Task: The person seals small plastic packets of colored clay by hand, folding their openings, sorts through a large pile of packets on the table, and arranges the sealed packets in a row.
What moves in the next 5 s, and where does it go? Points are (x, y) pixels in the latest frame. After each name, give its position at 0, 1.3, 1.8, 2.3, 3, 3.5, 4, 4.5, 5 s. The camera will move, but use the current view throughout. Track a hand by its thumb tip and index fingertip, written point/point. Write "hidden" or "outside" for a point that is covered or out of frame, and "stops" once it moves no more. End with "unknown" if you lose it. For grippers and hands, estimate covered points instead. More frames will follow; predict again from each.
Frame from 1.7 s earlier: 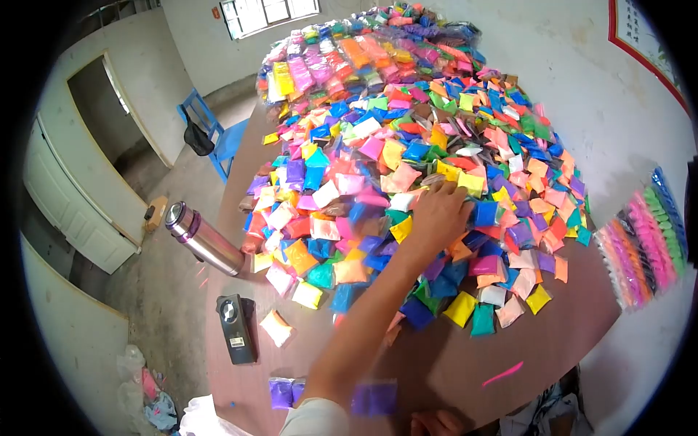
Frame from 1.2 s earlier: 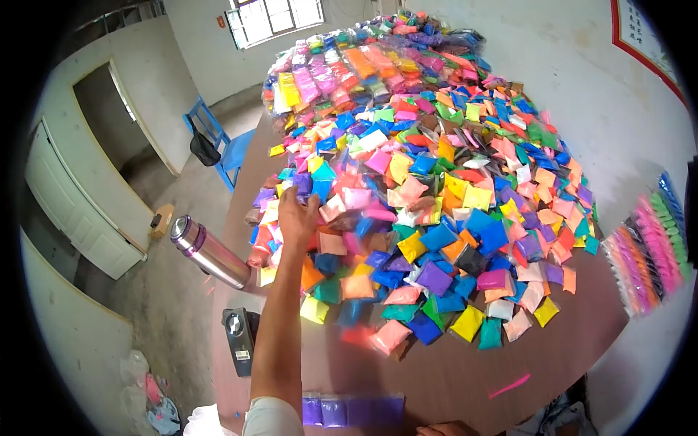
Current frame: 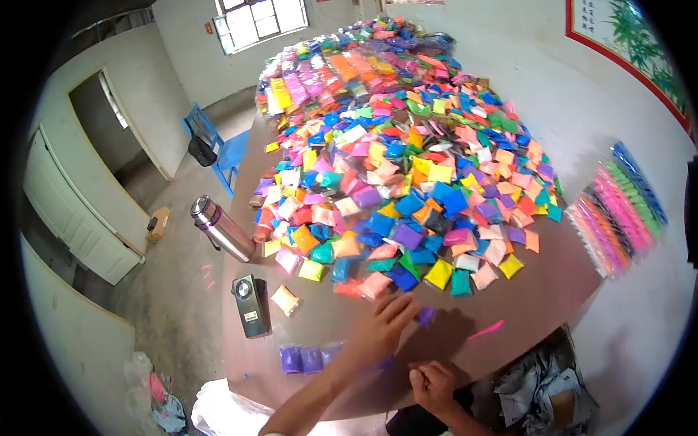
purple clay packet: (424, 316) (421, 384) (421, 382) (421, 377) (421, 370) (418, 372) (414, 377) (418, 376) (422, 380)
left hand: (398, 329)/(416, 306) (415, 377)/(414, 380) (423, 379)/(422, 372) (425, 378)/(423, 374) stops
right hand: (416, 370)/(415, 368) (426, 371)/(423, 366) (428, 368)/(426, 365) (427, 368)/(426, 365) (430, 366)/(429, 362) (427, 371)/(426, 363) stops

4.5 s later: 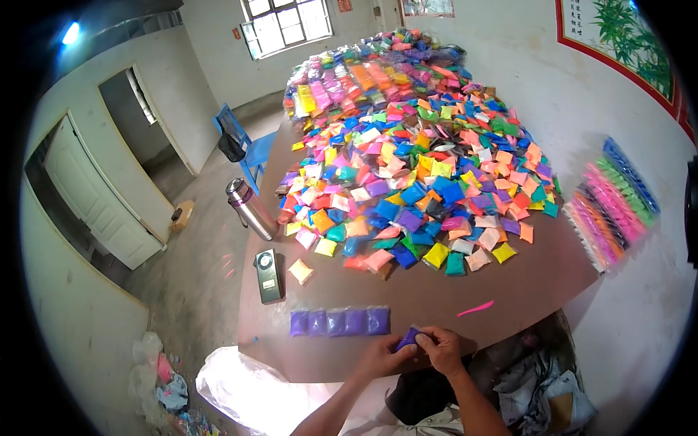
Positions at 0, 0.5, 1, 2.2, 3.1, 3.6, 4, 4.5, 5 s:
purple clay packet: (409, 339) (412, 343) (413, 350) (409, 346) (413, 333) (412, 327) (412, 325) (410, 329) (412, 336)

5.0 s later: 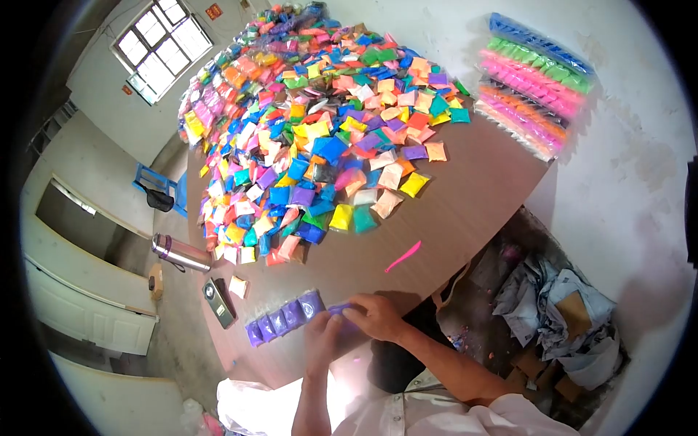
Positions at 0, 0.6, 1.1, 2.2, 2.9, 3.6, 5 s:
purple clay packet: (339, 312) (343, 321) (343, 327) (335, 311) (334, 307) (337, 311) (336, 314)
left hand: (337, 314)/(341, 316) (330, 313)/(335, 315) (332, 314)/(337, 315) (339, 319)/(342, 316) (343, 319)/(344, 315) (351, 322)/(349, 316) (339, 320)/(342, 313)

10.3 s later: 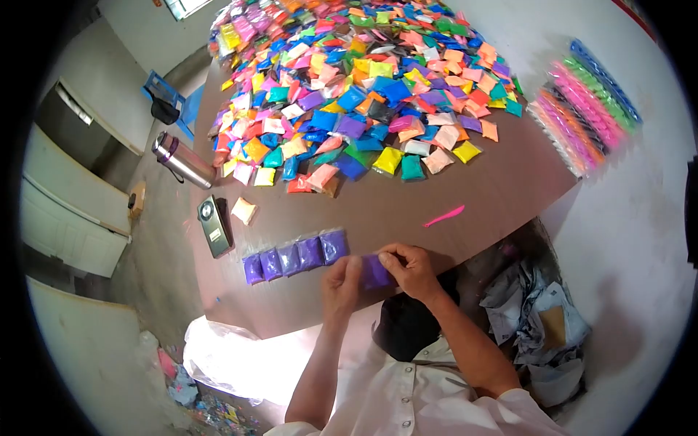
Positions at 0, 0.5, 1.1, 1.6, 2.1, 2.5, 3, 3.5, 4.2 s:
purple clay packet: (375, 271) (365, 241) (360, 239) stops
left hand: (360, 260)/(366, 264) (307, 289)/(310, 287) (313, 286)/(312, 286) (318, 287)/(315, 286) (318, 284)/(315, 284) (318, 284)/(315, 284) (319, 286)/(317, 285) (320, 286)/(318, 287) (322, 289)/(323, 286)
right hand: (381, 257)/(379, 257) (365, 226)/(369, 223) (361, 249)/(358, 236) (360, 250)/(360, 235) (360, 251)/(362, 234) (361, 250)/(362, 234) (366, 245)/(368, 230) (393, 171)/(393, 165) (401, 102)/(407, 100)

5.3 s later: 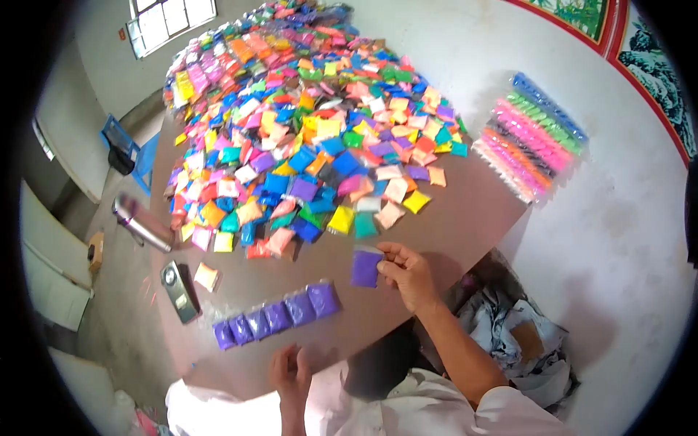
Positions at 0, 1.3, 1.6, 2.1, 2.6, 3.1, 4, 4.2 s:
purple clay packet: (365, 268) (346, 347) (343, 344) (337, 336) (339, 323) (338, 332) (345, 346) (344, 347)
left hand: (304, 353)/(297, 347) (334, 333)/(337, 336) (329, 332)/(334, 337) (332, 334)/(334, 328) (336, 335)/(336, 329) (335, 336)/(338, 331) (336, 335)/(339, 338) (334, 335)/(336, 338)
right hand: (379, 264)/(379, 247) (344, 333)/(344, 329) (343, 338)/(341, 328) (344, 335)/(339, 325) (345, 332)/(341, 321) (347, 337)/(341, 327) stops

